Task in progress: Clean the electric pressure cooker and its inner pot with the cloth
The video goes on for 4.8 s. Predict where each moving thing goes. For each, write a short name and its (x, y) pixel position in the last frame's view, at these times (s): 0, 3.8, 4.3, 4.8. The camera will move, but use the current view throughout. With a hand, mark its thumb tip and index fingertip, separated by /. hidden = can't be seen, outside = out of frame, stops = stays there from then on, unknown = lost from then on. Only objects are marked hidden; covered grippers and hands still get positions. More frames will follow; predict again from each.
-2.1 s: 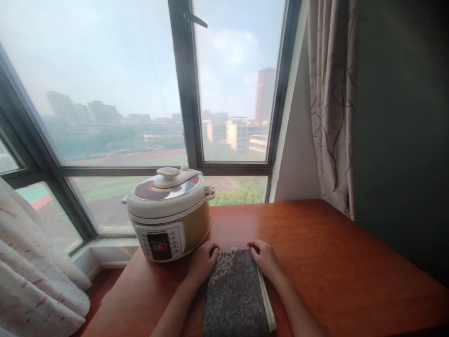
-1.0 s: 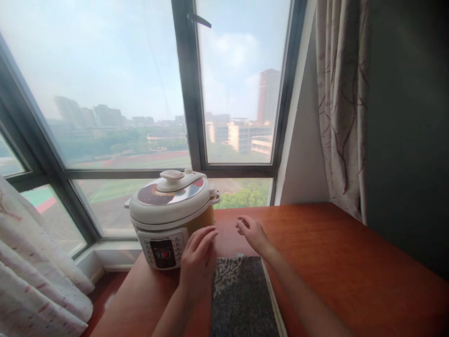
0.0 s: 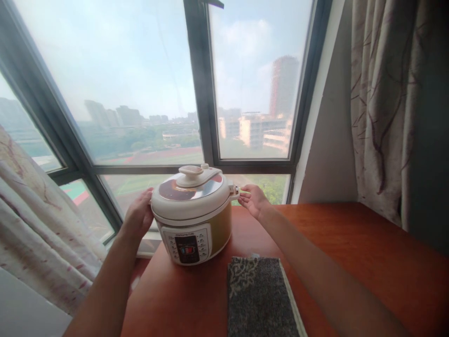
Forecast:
white and gold electric pressure cooker: (193, 215) (257, 225) stops
gray patterned cloth: (262, 298) (262, 298) (308, 287) (327, 137)
left hand: (156, 190)/(160, 188) (216, 197)/(220, 203) stops

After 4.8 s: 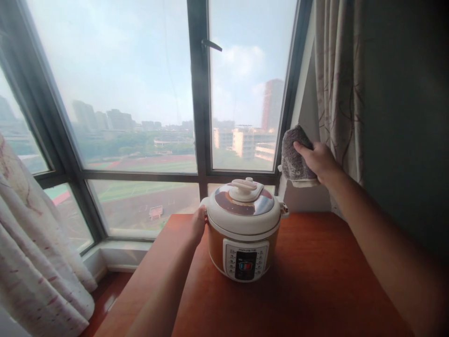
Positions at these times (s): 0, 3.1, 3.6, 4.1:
gray patterned cloth: (299, 157) (251, 200) (243, 187) (257, 201)
right hand: (299, 139)/(293, 149) (236, 223)/(233, 205) (217, 196)/(222, 195) (241, 219)/(239, 203)

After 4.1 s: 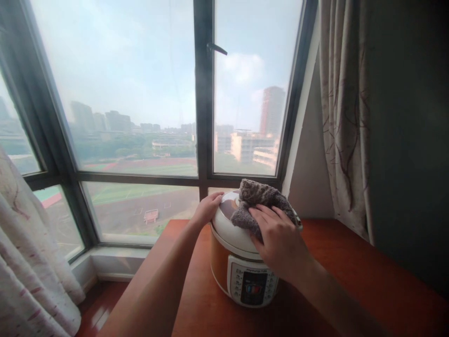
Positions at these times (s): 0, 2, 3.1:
gray patterned cloth: (264, 207) (284, 210) (279, 216)
right hand: (249, 226)/(246, 209) (273, 211)/(264, 196) (260, 233)/(252, 210)

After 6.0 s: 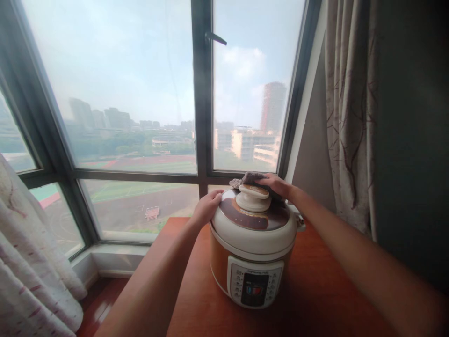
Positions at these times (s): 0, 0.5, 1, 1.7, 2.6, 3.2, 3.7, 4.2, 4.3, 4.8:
gray patterned cloth: (257, 183) (276, 191) (271, 189) (279, 222) (284, 195) (287, 206) (266, 220) (271, 222) (264, 231) (227, 219)
right hand: (254, 182)/(250, 184) (279, 197)/(272, 199) (271, 195)/(260, 188) (270, 254)/(256, 219) (275, 187)/(273, 191) (288, 216)/(282, 199) (230, 233)/(238, 206) (234, 227)/(238, 197) (244, 218)/(241, 196) (274, 195)/(269, 186)

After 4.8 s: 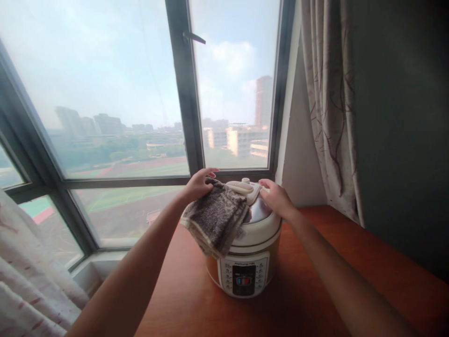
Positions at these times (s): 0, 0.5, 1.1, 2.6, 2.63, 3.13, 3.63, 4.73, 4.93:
gray patterned cloth: (215, 217) (215, 214) (216, 209) (206, 221) (205, 224) (210, 224) (208, 202) (208, 207) (206, 203)
left hand: (211, 187)/(220, 169) (241, 204)/(229, 195) (239, 236)/(233, 201) (202, 243)/(211, 219) (201, 248)/(211, 223) (223, 251)/(211, 213) (227, 192)/(225, 192) (226, 203)/(222, 197) (218, 196)/(219, 194)
right hand: (261, 190)/(257, 182) (260, 193)/(255, 191) stops

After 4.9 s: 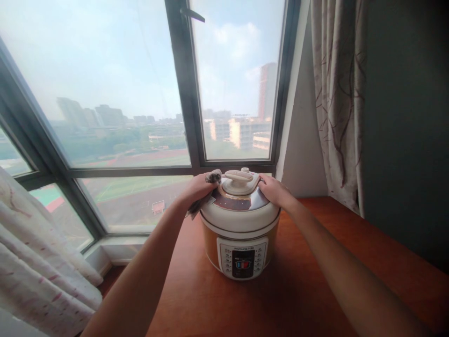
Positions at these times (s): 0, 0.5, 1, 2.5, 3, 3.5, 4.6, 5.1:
gray patterned cloth: (206, 191) (218, 174) (211, 183) hidden (210, 177) (215, 174) (201, 202) (206, 189)
left hand: (217, 185)/(219, 183) (232, 175)/(234, 174) (220, 186)/(225, 179) unknown
right hand: (261, 182)/(255, 180) (259, 182)/(254, 180) (260, 182)/(254, 179) (262, 179)/(257, 173) (221, 171)/(216, 171) unknown

